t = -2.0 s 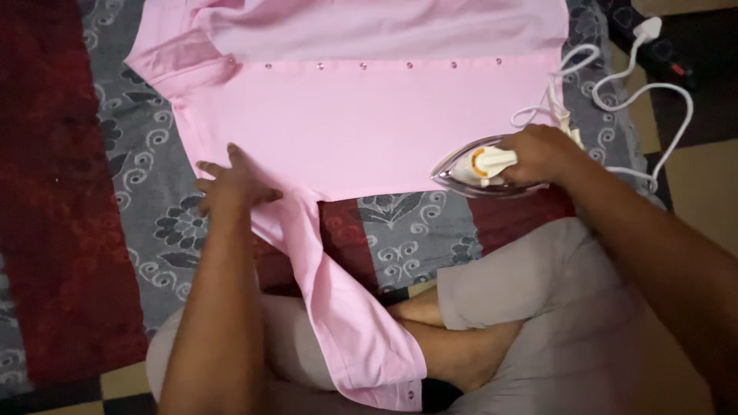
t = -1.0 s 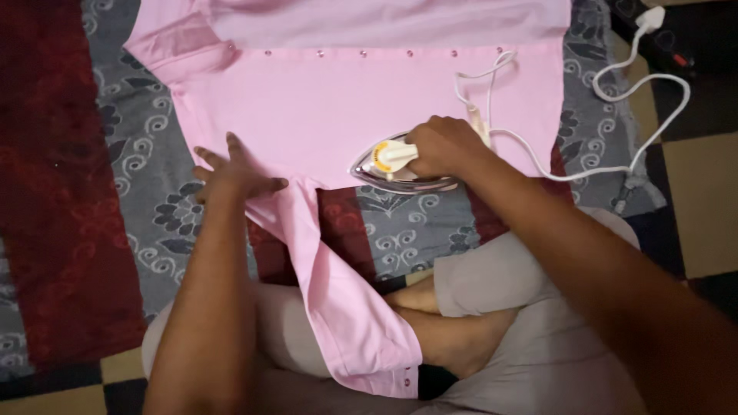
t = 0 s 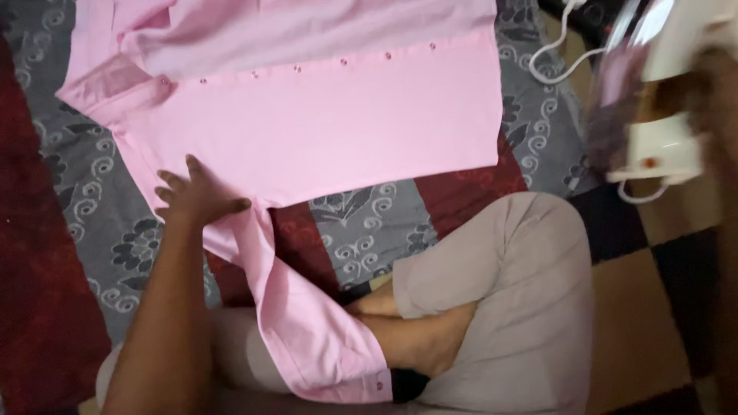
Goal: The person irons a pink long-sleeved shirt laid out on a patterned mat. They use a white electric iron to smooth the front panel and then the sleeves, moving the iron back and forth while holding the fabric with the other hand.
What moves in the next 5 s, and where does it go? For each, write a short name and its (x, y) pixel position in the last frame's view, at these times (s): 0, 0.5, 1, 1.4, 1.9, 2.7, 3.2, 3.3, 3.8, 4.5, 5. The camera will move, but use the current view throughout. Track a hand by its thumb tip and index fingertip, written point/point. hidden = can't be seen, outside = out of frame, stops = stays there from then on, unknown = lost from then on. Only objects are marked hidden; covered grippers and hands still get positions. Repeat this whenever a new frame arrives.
white electric iron: (652, 92) (495, 137) (496, 106) (493, 119) (490, 126) (386, 168) (451, 159) (462, 159) (405, 166) (419, 164) (466, 158)
left hand: (248, 204)/(183, 156) (251, 202)/(186, 157) (252, 205)/(186, 156) (252, 216)/(189, 156) (250, 219)/(188, 156) (249, 192)/(181, 158) (245, 218)/(179, 160) (243, 217)/(175, 160) (238, 219)/(171, 162) stops
right hand: (564, 147)/(564, 142) (499, 97)/(501, 108) (500, 63)/(503, 76) (498, 79)/(507, 91) (495, 89)/(502, 100) (364, 174)/(381, 155) (438, 158)/(450, 140) (452, 155)/(462, 136) (381, 168)/(392, 148) (396, 164)/(407, 148) (449, 149)/(464, 132)

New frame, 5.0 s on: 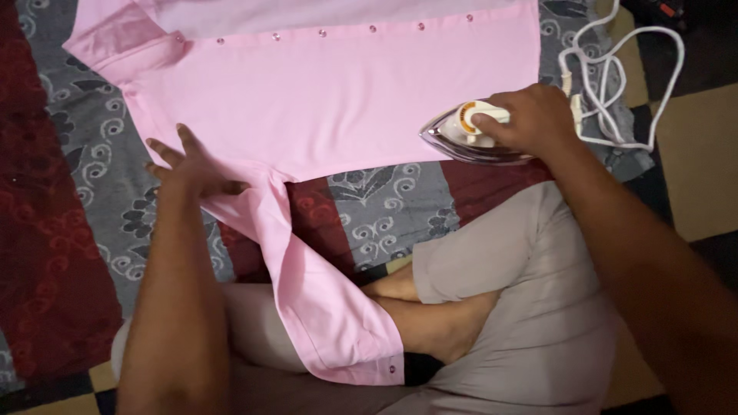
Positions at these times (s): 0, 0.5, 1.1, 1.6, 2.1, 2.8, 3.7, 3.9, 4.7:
white electric iron: (490, 131) (501, 125) (514, 122) (516, 93) (526, 82) (521, 84) (504, 93) (502, 81) (443, 110)
left hand: (248, 185)/(174, 127) (248, 186)/(179, 127) (269, 150)/(205, 112) (276, 162)/(216, 106) (278, 162)/(221, 105) (279, 157)/(220, 107) (284, 157)/(226, 101) (283, 156)/(225, 101) (280, 163)/(224, 102)
right hand: (474, 121)/(490, 102) (489, 120)/(494, 103) (496, 113)/(512, 100) (524, 25)/(547, 47) (541, 9)/(538, 56) (538, 15)/(537, 55) (523, 24)/(518, 64) (526, 11)/(520, 52) (425, 105)/(441, 84)

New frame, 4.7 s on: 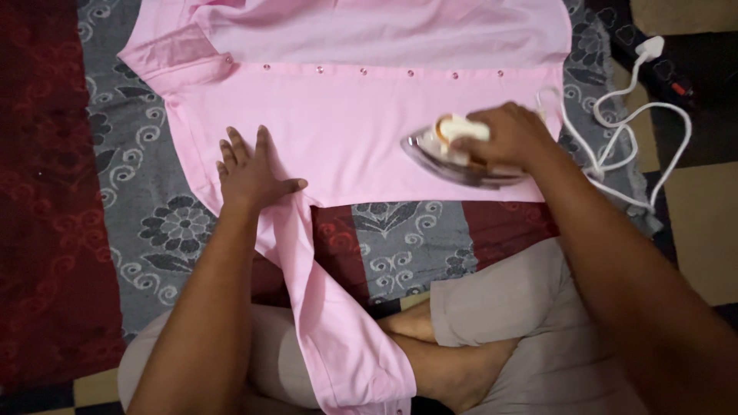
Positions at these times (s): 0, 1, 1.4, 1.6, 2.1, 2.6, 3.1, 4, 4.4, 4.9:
white electric iron: (470, 152) (436, 121) (428, 109) (456, 121) (467, 120) (388, 108) (504, 113) (414, 131) (487, 160) (407, 162)
right hand: (454, 146)/(469, 127) (421, 108)/(440, 97) (413, 89)/(434, 88) (444, 113)/(456, 99) (457, 106)/(471, 97) (362, 93)/(383, 85) (498, 95)/(514, 83) (387, 118)/(408, 114) (474, 160)/(483, 142) (377, 162)/(390, 146)

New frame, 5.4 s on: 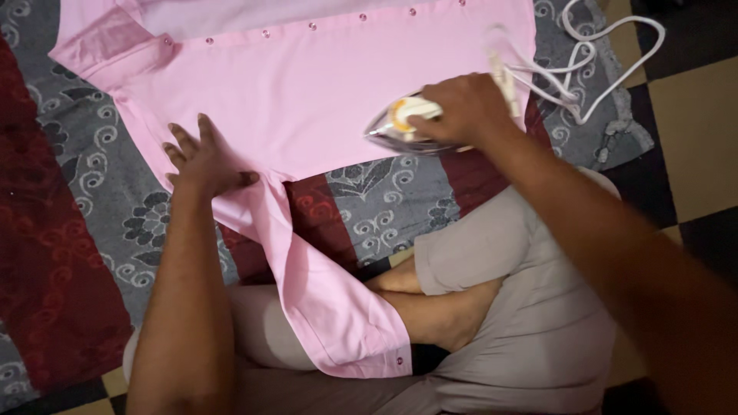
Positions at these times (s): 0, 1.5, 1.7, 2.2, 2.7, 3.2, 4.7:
white electric iron: (431, 119) outside (690, 109) (687, 88) (693, 91) (643, 93) (643, 93)
pink long-sleeved shirt: (311, 78) (311, 78) (311, 78) (311, 78) (311, 78) (318, 77) outside
left hand: (259, 180)/(197, 113) (242, 183)/(177, 125) (241, 181)/(177, 126) (234, 185)/(170, 117) (236, 176)/(174, 115) (188, 136)/(117, 131) (237, 138)/(220, 132)
right hand: (412, 123)/(423, 98) (719, 108)/(720, 102) (722, 101)/(722, 94) (727, 106)/(723, 105) (684, 120)/(719, 109) (544, 63)/(561, 56) (294, 137)/(301, 112)

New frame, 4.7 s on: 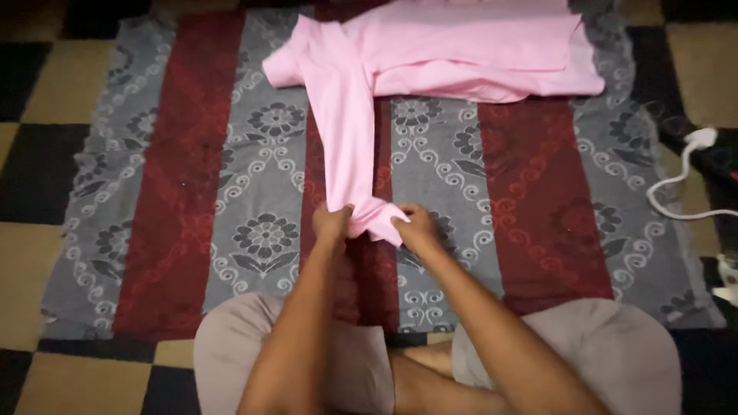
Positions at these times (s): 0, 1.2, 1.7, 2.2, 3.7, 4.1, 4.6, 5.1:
pink long-sleeved shirt: (409, 63) (416, 58) (396, 55) (383, 66) (378, 74) (385, 81) (398, 78) (409, 71)
left hand: (352, 204)/(343, 198) (359, 201)/(346, 178) (318, 120)/(305, 123) (290, 82)/(286, 94) (420, 160)/(413, 122) (510, 319)/(523, 262) (493, 314)/(521, 285) (404, 185)/(390, 177)
right hand: (392, 214)/(404, 200) (447, 266)/(448, 220) (450, 246)/(477, 220) (473, 266)/(468, 260) (529, 270)/(535, 256) (529, 266)/(533, 263) (530, 262)/(545, 254) (577, 277)/(582, 272)

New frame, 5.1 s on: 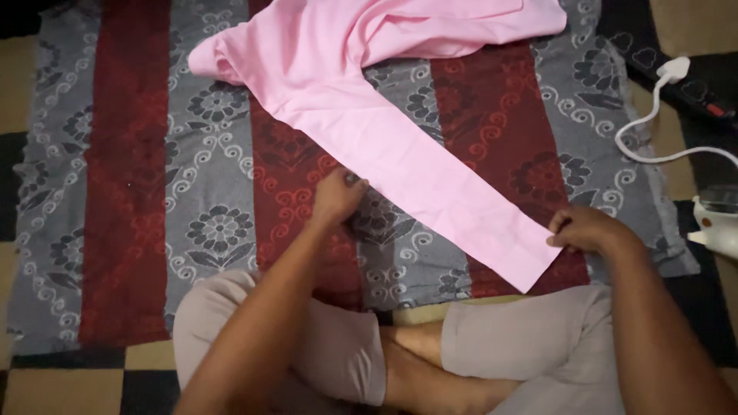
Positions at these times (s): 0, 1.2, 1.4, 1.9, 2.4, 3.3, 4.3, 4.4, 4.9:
white electric iron: (717, 224) (717, 224) (717, 224) (717, 224) (717, 224) (721, 155) (509, 216) (519, 215) (534, 217)
pink long-sleeved shirt: (346, 67) (335, 85) (340, 82) (331, 83) (339, 99) stops
left hand: (366, 181)/(352, 173) (341, 162)/(311, 141) (331, 154)/(299, 139) (308, 139)/(274, 133) (526, 270)/(529, 222) (396, 246)/(393, 216) (388, 200)/(370, 177) (388, 205)/(373, 175) (392, 205)/(377, 176)
right hand: (549, 244)/(554, 237) (499, 228)/(492, 227) (503, 225)/(499, 225) (502, 222)/(499, 223) (660, 202)/(673, 186) (718, 181)/outside (489, 204)/(502, 199) (503, 198)/(519, 205) (520, 208)/(533, 212)

